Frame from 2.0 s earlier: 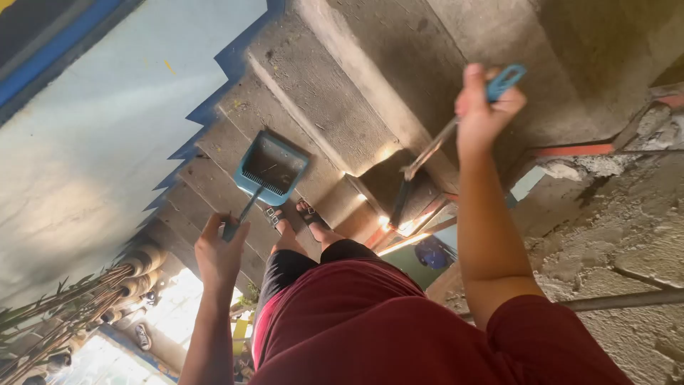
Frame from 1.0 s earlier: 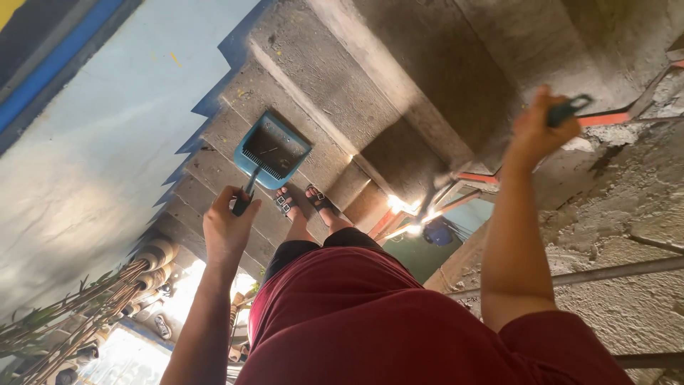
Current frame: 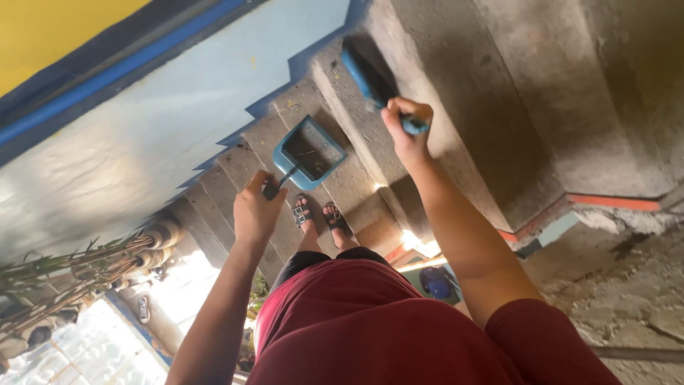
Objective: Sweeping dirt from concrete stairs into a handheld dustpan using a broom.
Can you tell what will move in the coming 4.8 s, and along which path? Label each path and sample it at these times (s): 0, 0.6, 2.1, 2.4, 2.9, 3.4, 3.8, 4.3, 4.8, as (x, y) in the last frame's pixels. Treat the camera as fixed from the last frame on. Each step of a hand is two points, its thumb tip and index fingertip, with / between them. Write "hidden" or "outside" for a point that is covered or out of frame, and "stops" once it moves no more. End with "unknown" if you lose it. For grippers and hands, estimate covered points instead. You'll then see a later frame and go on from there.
blue long-handled dustpan: (309, 155) (319, 134) (316, 151) (319, 150) (318, 153) (316, 155) (317, 158) (329, 152) (324, 160)
blue broom with metal shaft: (378, 96) (409, 77) (473, 26) (432, 52) (422, 45) (490, 64) (450, 82) (425, 59) (538, 144)
left hand: (285, 190)/(272, 182) (309, 186)/(295, 181) (314, 200)/(299, 199) (315, 202)/(300, 200) (314, 204)/(300, 201) (313, 204)/(299, 203) (315, 205)/(300, 203) (315, 208)/(300, 206) (309, 205)/(295, 199)
right hand: (383, 109)/(395, 126) (428, 58)/(430, 57) outside outside/(491, 18) outside/(479, 2) (581, 0)/(582, 29) (519, 41)/(527, 60) outside/(477, 18) outside/(681, 135)

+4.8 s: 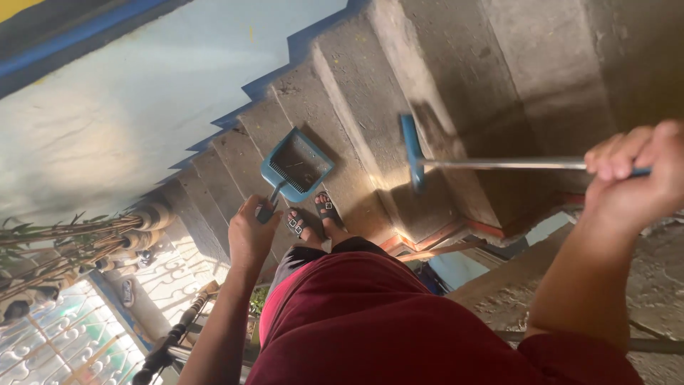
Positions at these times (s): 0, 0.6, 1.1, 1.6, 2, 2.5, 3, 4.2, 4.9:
blue long-handled dustpan: (297, 167) (293, 168) (282, 173) (280, 172) (284, 179) (280, 180) (271, 177) (271, 184) (272, 187)
blue broom with metal shaft: (508, 164) (407, 165) (441, 66) (379, 83) (368, 73) (364, 88) (359, 86) (349, 90) (339, 102)
left hand: (280, 212)/(266, 206) (268, 220)/(257, 215) (274, 220)/(261, 216) (285, 212)/(270, 211) (293, 221)/(278, 221) (298, 221)/(285, 224) (300, 218)/(288, 223) (304, 218)/(290, 219) (306, 219)/(293, 218)
right hand: (665, 133)/(642, 165) (435, 148)/(442, 164) (490, 31)/(492, 41) (429, 35)/(443, 59) (377, 38)/(386, 52) (380, 83)/(391, 86) (365, 66)/(369, 66) (377, 71)/(369, 75) (361, 87)/(357, 91)

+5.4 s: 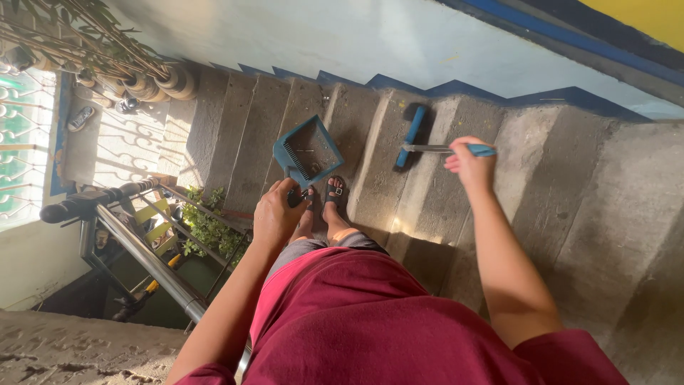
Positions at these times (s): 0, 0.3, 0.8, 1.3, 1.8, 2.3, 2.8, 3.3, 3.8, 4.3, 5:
blue long-handled dustpan: (307, 153) (305, 153) (304, 155) (309, 155) (311, 158) (317, 154) (290, 115) (290, 94) (289, 101) (277, 105) (279, 110)
blue broom with metal shaft: (432, 149) (400, 125) (430, 154) (423, 146) (404, 153) (442, 148) (413, 150) (380, 127) (422, 226) (391, 301) (379, 233)
left hand: (307, 202)/(295, 191) (309, 203)/(296, 192) (307, 203)/(296, 192) (311, 202)/(301, 190) (312, 205)/(303, 189) (311, 194)/(300, 183) (265, 154)/(252, 143) (242, 117)/(231, 102) (229, 111)/(220, 99) (224, 115)/(219, 103) (225, 125)/(219, 110)
right hand: (457, 143)/(450, 144) (434, 138)/(426, 137) (447, 157)/(444, 157) (476, 167)/(466, 165) (414, 161)/(412, 163) (471, 155)/(464, 154) (438, 154)/(439, 154) (414, 139)/(415, 139) (515, 318)/(466, 318) (481, 328)/(461, 331) (440, 292)/(420, 305)

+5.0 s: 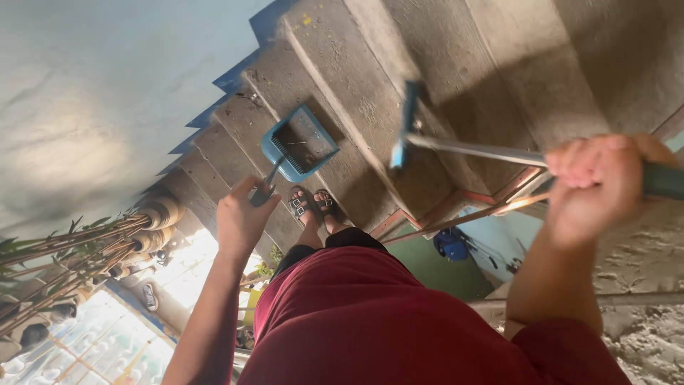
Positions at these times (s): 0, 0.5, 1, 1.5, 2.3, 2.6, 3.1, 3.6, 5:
blue long-handled dustpan: (299, 144) (295, 145) (281, 155) (280, 146) (258, 152) (258, 143) (266, 159) (266, 147) (278, 160)
blue broom with metal shaft: (486, 152) (388, 80) (386, 107) (381, 54) (367, 48) (399, 25) outside (360, 83) (421, 53)
left hand: (278, 197)/(263, 191) (283, 202)/(268, 199) (285, 204)/(269, 204) (286, 198)/(271, 201) (273, 205)/(256, 201) (272, 206)/(254, 205) (265, 205)/(251, 204) (263, 199)/(247, 193) (259, 207)/(244, 202)
right hand: (609, 143)/(600, 173) (421, 76)/(421, 87) (383, 78)/(389, 84) (401, 44)/(412, 58) (395, 41)/(406, 61) outside/(456, 1) outside (398, 118)/(383, 120) (417, 121)/(426, 98)

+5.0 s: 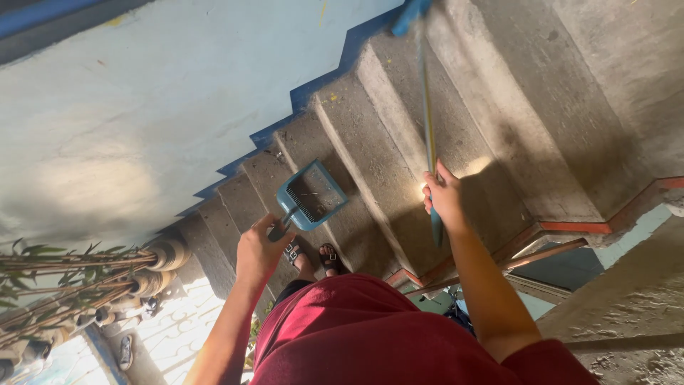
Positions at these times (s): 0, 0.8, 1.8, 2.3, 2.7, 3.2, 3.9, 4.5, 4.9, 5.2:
blue long-handled dustpan: (311, 197) (318, 175) (310, 191) (311, 194) (315, 196) (309, 195) (298, 199) (289, 201) (282, 204) (280, 203)
blue broom with metal shaft: (429, 123) (404, 134) (395, 178) (376, 169) (381, 171) (395, 157) (409, 158) (404, 141) (399, 155) (378, 163)
left hand: (291, 235)/(279, 229) (295, 194)/(282, 188) (305, 216)/(291, 214) (308, 222)/(295, 220) (309, 223)/(296, 222) (307, 228)/(294, 226) (305, 229)/(290, 230) (300, 235)/(287, 234) stops
right hand: (425, 174)/(432, 157) (414, 190)/(417, 173) (432, 216)/(424, 200) (403, 197)/(399, 195) (409, 195)/(411, 194) (421, 174)/(416, 173) (434, 177)/(429, 174) (431, 154)/(426, 148) (436, 164)/(426, 158) (397, 175)/(394, 173)

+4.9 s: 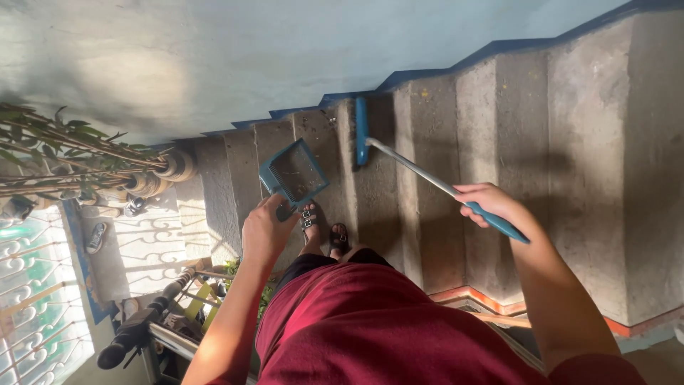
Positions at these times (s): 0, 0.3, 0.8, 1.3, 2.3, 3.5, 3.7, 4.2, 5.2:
blue long-handled dustpan: (293, 175) (291, 174) (297, 179) (307, 178) (304, 179) (291, 189) (294, 190) (288, 182) (276, 162)
blue broom with metal shaft: (422, 173) (397, 171) (423, 177) (432, 157) (399, 157) (437, 226) (386, 216) (406, 151) (376, 178)
left hand: (298, 215)/(284, 210) (298, 217)/(286, 209) (301, 218)/(288, 209) (302, 218)/(289, 210) (303, 209)/(288, 205) (282, 220)/(268, 216) (283, 219)/(269, 218) (279, 227)/(264, 225) (250, 187)/(239, 179)
right hand: (455, 198)/(446, 187) (411, 191)/(408, 187) (444, 210)/(441, 203) (458, 179)/(455, 175) (411, 171)/(410, 174) (462, 254)/(457, 242) (404, 244)/(399, 235) (425, 179)/(428, 177) (396, 191)/(397, 181)

